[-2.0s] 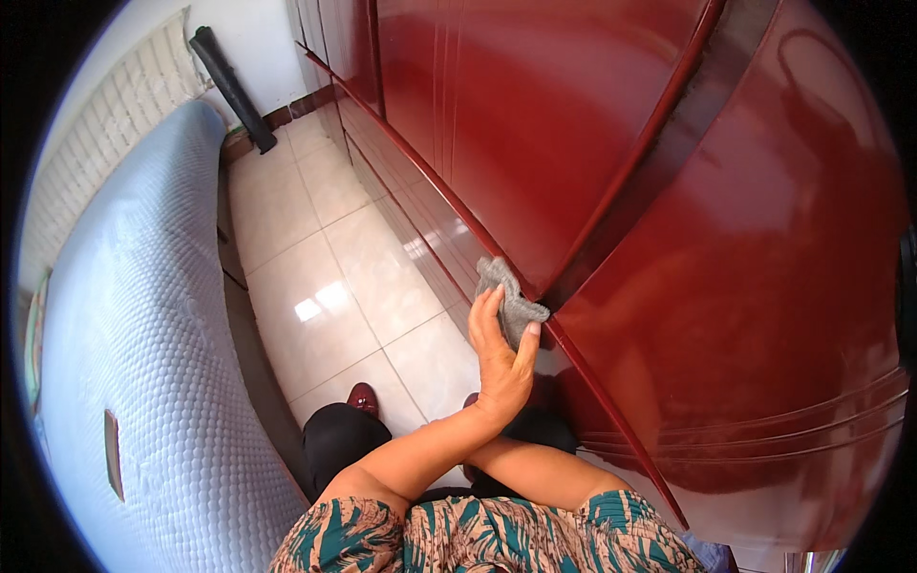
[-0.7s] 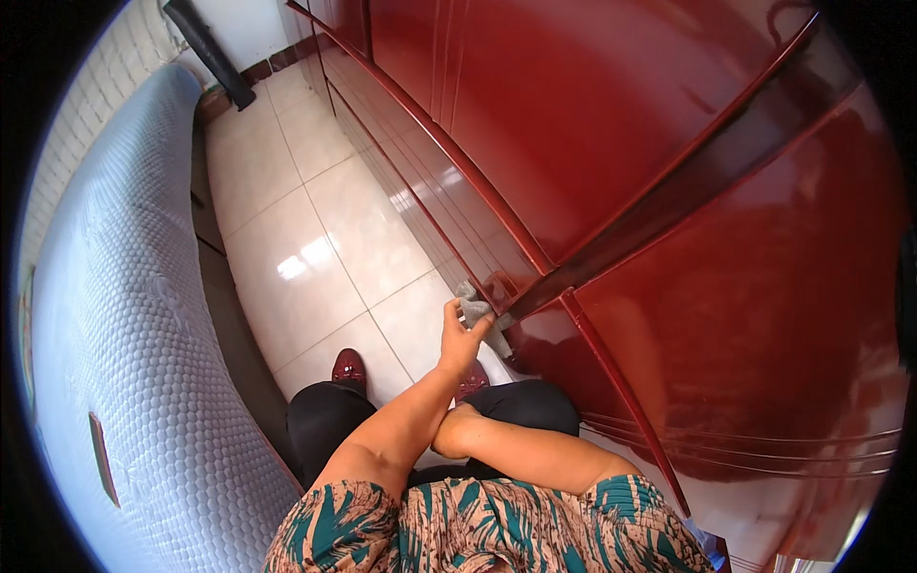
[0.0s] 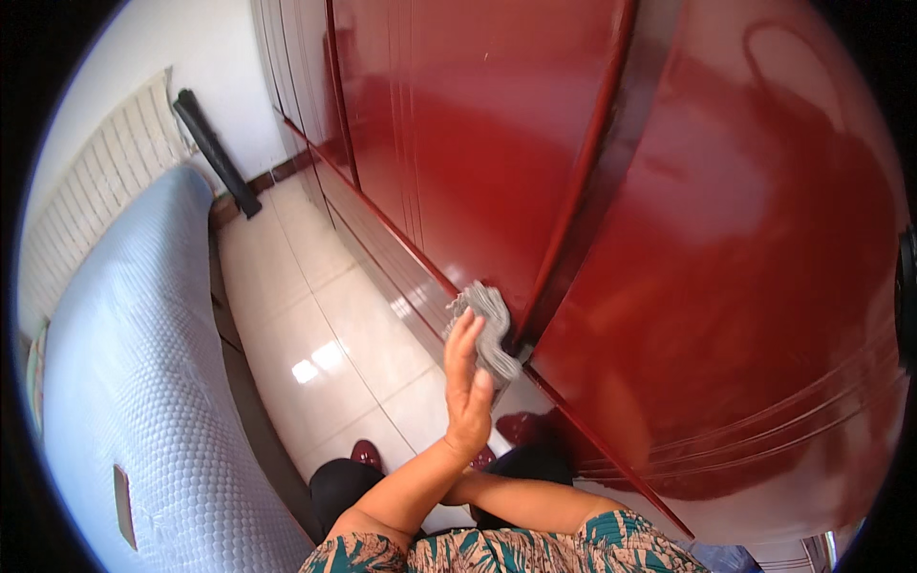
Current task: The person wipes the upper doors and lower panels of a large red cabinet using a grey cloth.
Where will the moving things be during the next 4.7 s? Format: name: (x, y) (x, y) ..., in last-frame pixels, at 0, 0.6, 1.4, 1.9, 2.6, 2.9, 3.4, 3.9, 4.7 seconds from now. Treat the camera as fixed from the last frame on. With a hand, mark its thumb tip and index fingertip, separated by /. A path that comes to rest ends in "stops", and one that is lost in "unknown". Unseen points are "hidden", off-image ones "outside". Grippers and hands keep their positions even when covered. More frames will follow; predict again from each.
grey cloth: (486, 328) (547, 84) (383, 213) outside hidden (639, 368) hidden (600, 280) (554, 273)
left hand: (486, 370)/(473, 318) (653, 203)/(597, 67) (401, 179)/(375, 176) (752, 48)/outside unknown
right hand: (420, 490)/(409, 479) (432, 481)/(436, 468) (415, 497)/(405, 478) (420, 492)/(412, 478) (420, 489)/(416, 478) (418, 494)/(416, 485) (420, 492)/(416, 482) (425, 499)/(421, 491) (432, 511)/(417, 497)

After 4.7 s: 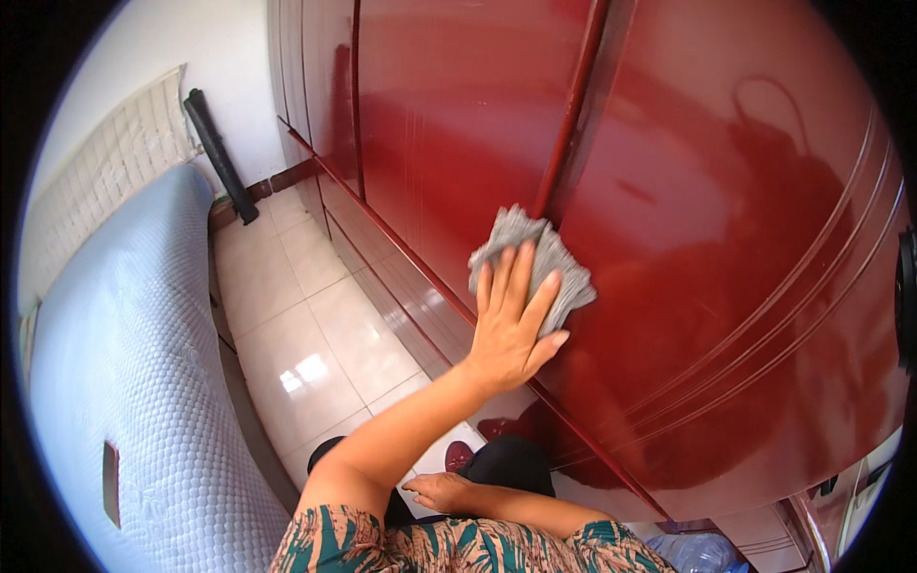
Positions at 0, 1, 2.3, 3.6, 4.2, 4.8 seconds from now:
grey cloth: (530, 269) (486, 160) (397, 149) (451, 349) (388, 280) (452, 350)
left hand: (563, 334)/(552, 271) (540, 220)/(512, 151) (441, 167)/(404, 136) (465, 355)/(439, 347) (399, 283)/(389, 282) (475, 353)/(446, 345)
right hand: (417, 502)/(403, 489) (419, 504)/(410, 494) (417, 512)/(411, 503) (416, 508)/(407, 497) (417, 515)/(415, 509) (414, 502)/(406, 499)

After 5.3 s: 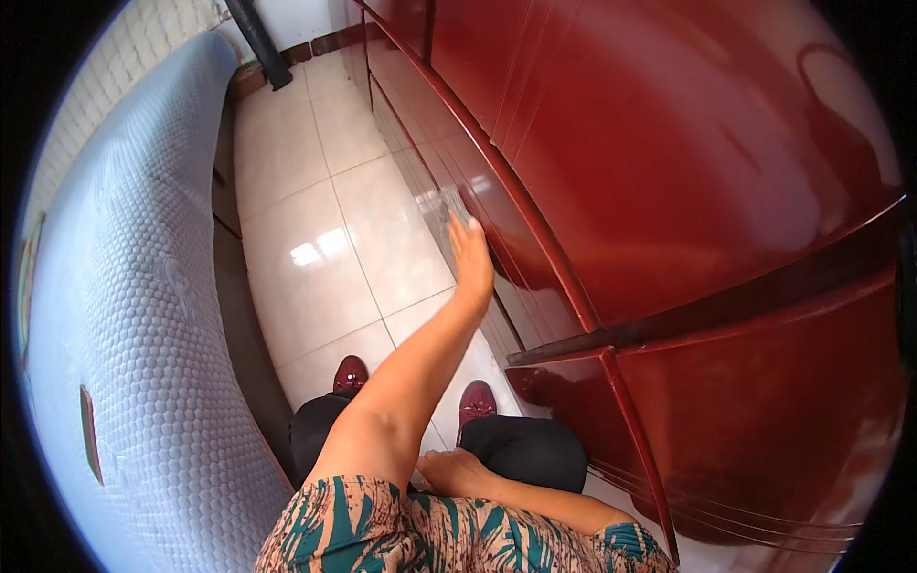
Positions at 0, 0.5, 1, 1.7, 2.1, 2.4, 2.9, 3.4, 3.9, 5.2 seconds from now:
grey cloth: (454, 212) (501, 303) (456, 252) (451, 250) (484, 334) (496, 324) (525, 360) (534, 421) (517, 478) hidden
left hand: (472, 221)/(451, 215) (519, 305)/(497, 304) (469, 255)/(455, 254) (445, 244)/(467, 255) (476, 311)/(494, 322) (496, 307)/(503, 310) (520, 361)/(525, 330) (486, 429)/(530, 393) (480, 474)/(497, 445) (433, 436)/(447, 410)
right hand: (424, 477)/(424, 470) (425, 467)/(417, 450) (430, 483)/(423, 468) (429, 488)/(422, 467) (431, 480)/(427, 469) (424, 463)/(426, 457) (452, 463)/(446, 445) (524, 471)/(508, 434) (531, 494)/(524, 462) unknown

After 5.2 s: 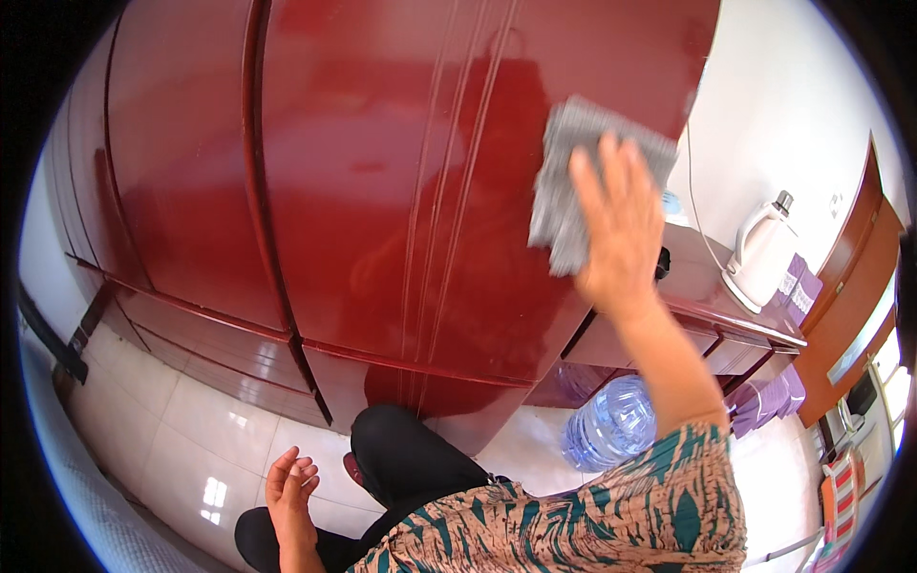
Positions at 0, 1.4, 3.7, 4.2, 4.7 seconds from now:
grey cloth: (596, 182) (460, 358) (402, 204) (377, 240) (365, 122)
right hand: (587, 226)/(574, 164) (486, 370)/(439, 357) (424, 243)/(362, 205) (404, 278)/(347, 244) (389, 170)/(328, 120)

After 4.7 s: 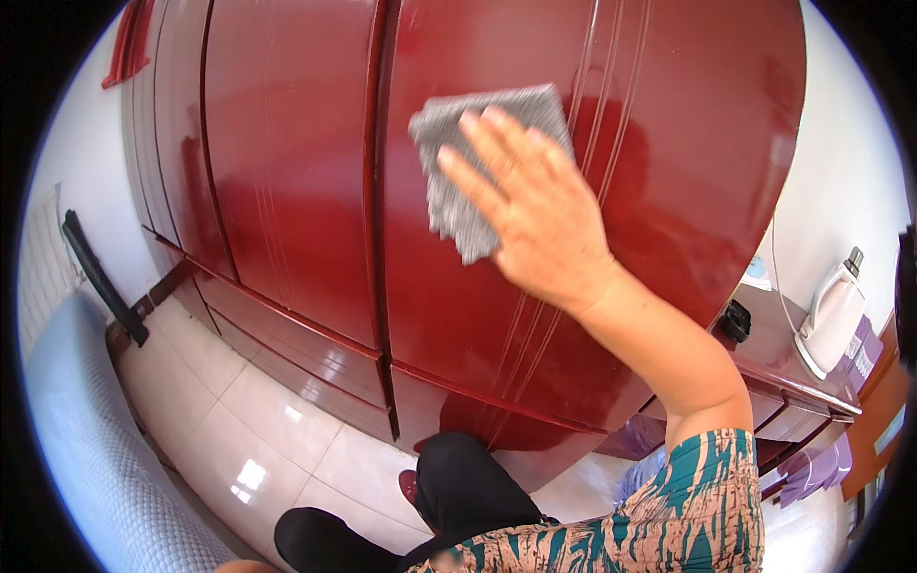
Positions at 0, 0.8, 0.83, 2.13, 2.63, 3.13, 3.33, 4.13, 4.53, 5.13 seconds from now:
grey cloth: (487, 166) (434, 237) (444, 204) (548, 285) (552, 443) (526, 436) (461, 406) (525, 475) (437, 449) (524, 490)
right hand: (506, 215)/(452, 160) (469, 273)/(413, 238) (480, 242)/(419, 200) (557, 318)/(517, 281) (573, 457)/(543, 442) (542, 452)/(516, 435) (476, 429)/(452, 408) (544, 490)/(521, 481) (454, 476)/(435, 461) (542, 507)/(528, 496)

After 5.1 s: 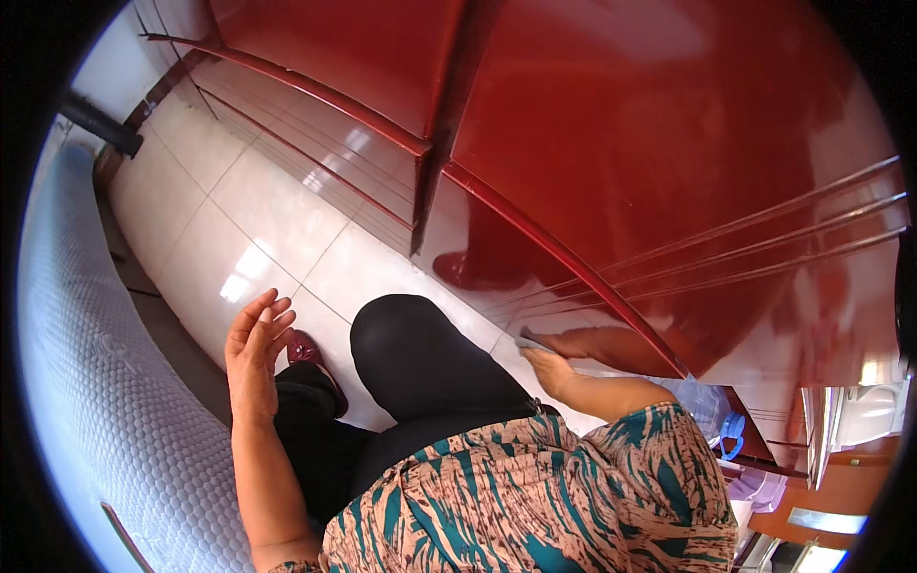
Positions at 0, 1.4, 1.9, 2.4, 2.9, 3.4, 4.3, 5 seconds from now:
grey cloth: (533, 347) (551, 332) (440, 211) (620, 355) (454, 206) (605, 334) (429, 199) (612, 344)
left hand: (269, 307)/(276, 290) (266, 309)/(273, 285) (272, 298)/(276, 280) (242, 315)/(250, 289) (293, 330)/(297, 299) (343, 347)/(348, 317) (346, 324)/(352, 296) (298, 308)/(306, 285)
right hand: (544, 374)/(534, 356) (561, 357)/(543, 328) (461, 249)/(435, 214) (629, 375)/(610, 345) (470, 244)/(440, 207) (614, 358)/(594, 326) (448, 237)/(422, 199) (629, 368)/(617, 336)

